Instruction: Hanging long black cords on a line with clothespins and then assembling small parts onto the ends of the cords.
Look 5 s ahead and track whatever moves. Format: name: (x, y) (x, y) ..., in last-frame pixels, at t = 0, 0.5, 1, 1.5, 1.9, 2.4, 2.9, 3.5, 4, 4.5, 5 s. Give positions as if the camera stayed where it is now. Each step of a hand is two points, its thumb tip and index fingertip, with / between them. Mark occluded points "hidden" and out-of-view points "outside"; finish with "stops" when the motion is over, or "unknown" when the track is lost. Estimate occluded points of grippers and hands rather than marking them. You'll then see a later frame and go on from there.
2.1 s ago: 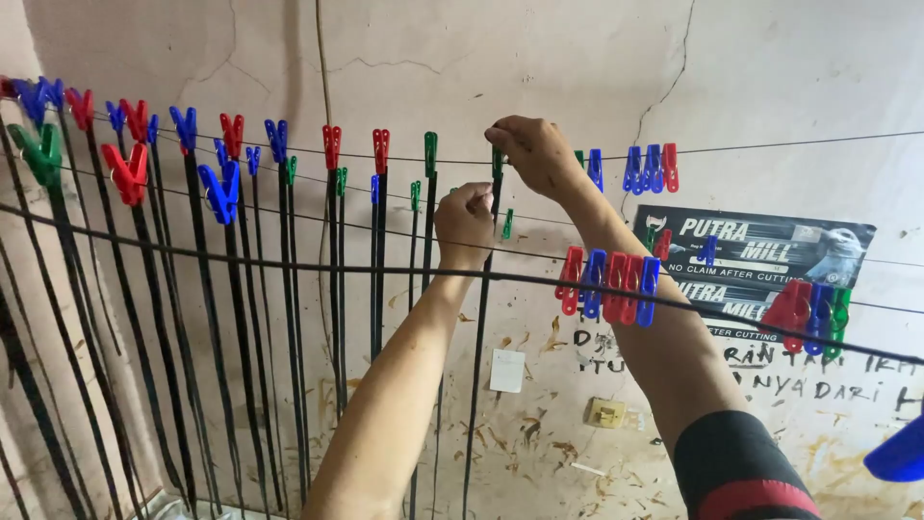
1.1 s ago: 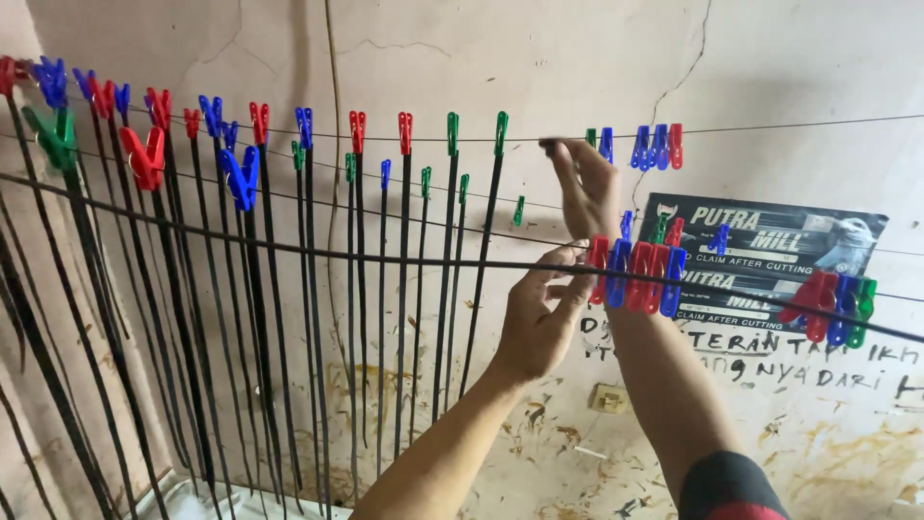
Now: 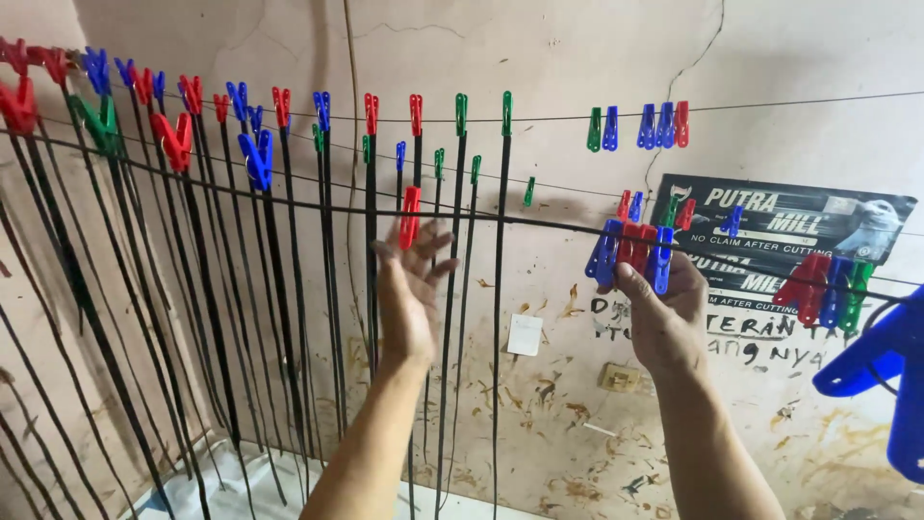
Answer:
blue clothespin: (603, 253) (594, 246) (510, 227) stops
bunch of red and blue clothespins: (644, 257) (678, 265) (741, 274) (727, 265) stops
left hand: (377, 244)/(413, 208) (613, 271)/(601, 249) (521, 248)/(527, 236) (512, 380)/(512, 349) (520, 502)/(538, 473) outside/(511, 511) outside outside outside outside outside
right hand: (614, 265)/(629, 262) (653, 273)/(667, 258) (730, 283)/(727, 257) (656, 346)/(632, 354) (565, 383)/(541, 395) (527, 399)/(519, 416) (481, 447)/(478, 461) (511, 480)/(507, 481) outside outside outside

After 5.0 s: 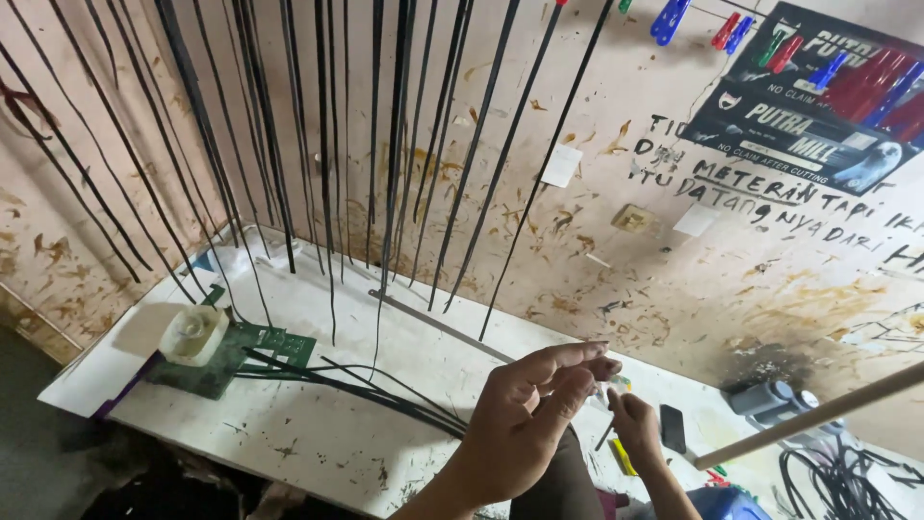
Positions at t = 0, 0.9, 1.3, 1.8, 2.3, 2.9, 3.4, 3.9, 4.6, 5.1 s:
long flat black cord: hidden (521, 422) (521, 422) (533, 412) (547, 447) outside outside outside outside (653, 517)
left hand: (588, 378)/(606, 351) (536, 330)/(544, 331) (544, 385)/(548, 387) (551, 398)/(554, 396) (573, 473)/(576, 464) outside outside outside outside (648, 517)/(648, 510)
right hand: (610, 392)/(614, 420) (540, 518)/(545, 499) (525, 514)/(536, 492) (566, 519)/(552, 491) (558, 469)/(552, 442) outside outside outside outside (640, 509)/(647, 501)

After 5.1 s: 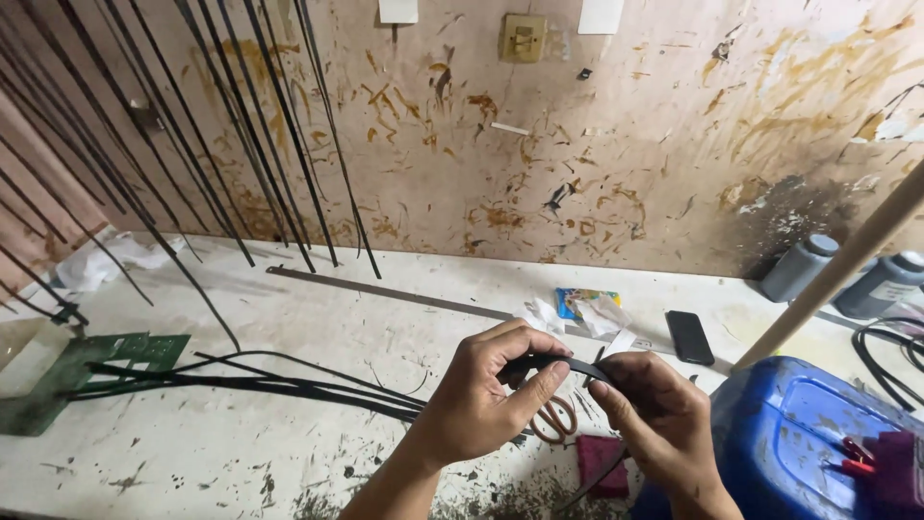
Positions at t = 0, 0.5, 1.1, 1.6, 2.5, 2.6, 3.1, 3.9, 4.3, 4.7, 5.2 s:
long flat black cord: (575, 365) (607, 383) (705, 445) (823, 476) outside outside outside outside outside outside outside
left hand: (567, 371)/(570, 362) (589, 361)/(589, 350) (699, 415)/(707, 406) (792, 460)/(815, 462) outside outside outside outside outside outside outside
right hand: (593, 393)/(602, 375) (639, 407)/(648, 398) (728, 458)/(742, 448) (874, 507)/(875, 496) outside outside outside outside outside outside outside

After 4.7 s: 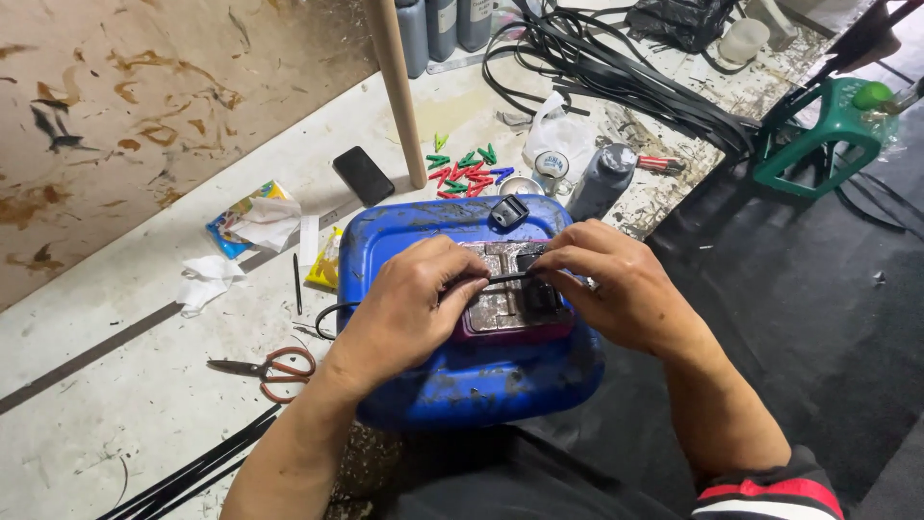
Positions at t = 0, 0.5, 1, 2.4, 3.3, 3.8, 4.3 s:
long flat black cord: (507, 277) (503, 278) (517, 275) (535, 277) (538, 275) (533, 277) (528, 277)
left hand: (482, 285)/(493, 275) (481, 279)/(486, 277) (490, 279)/(495, 276) (505, 278)/(513, 283) (506, 281)/(510, 286) (507, 282)/(516, 285) (507, 281)/(518, 284)
right hand: (540, 270)/(537, 271) (534, 271)/(535, 272) (542, 271)/(546, 271) (563, 271)/(559, 275) (569, 270)/(566, 276) (555, 272)/(548, 278) (547, 276)/(544, 279)

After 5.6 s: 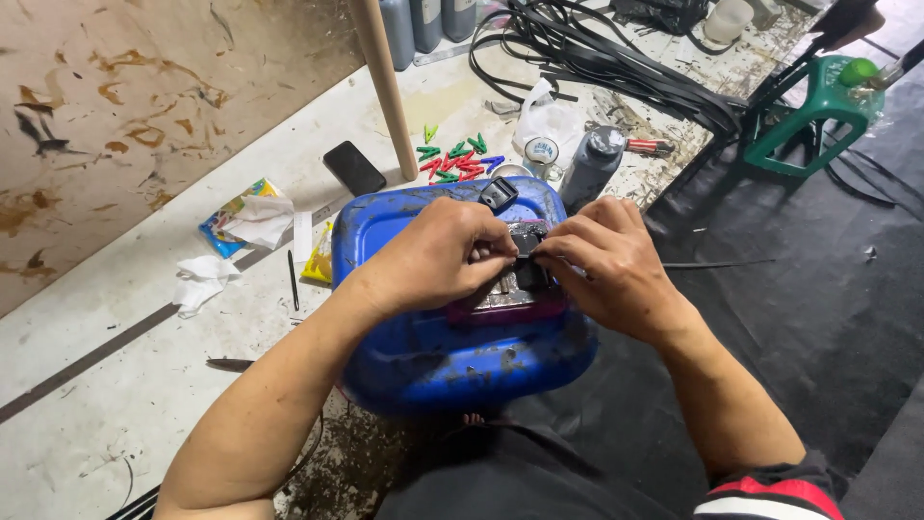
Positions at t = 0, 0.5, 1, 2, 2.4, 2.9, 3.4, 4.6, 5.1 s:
right hand: (536, 252)/(541, 251) (534, 252)/(538, 249) (548, 250)/(552, 247) (574, 253)/(582, 247) (560, 251)/(570, 248) (549, 250)/(560, 248) (535, 248)/(543, 248) (539, 245)/(548, 247) (553, 249)/(562, 248)

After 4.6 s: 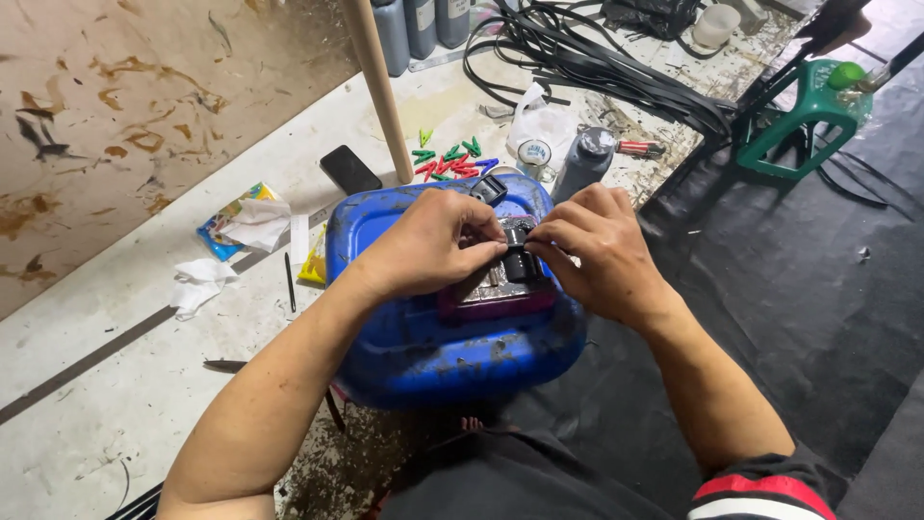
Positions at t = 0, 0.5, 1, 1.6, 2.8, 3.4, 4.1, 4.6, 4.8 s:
long flat black cord: (517, 246) (521, 246) (530, 245) (526, 245) (523, 245) (518, 247) (529, 245) (529, 247) (539, 246)
right hand: (528, 240)/(537, 241) (542, 243)/(550, 242) (558, 245)/(566, 244) (547, 243)/(556, 241) (550, 238)/(556, 238) (536, 239)/(543, 240) (555, 238)/(564, 239) (551, 240)/(558, 240) (563, 239)/(570, 241)

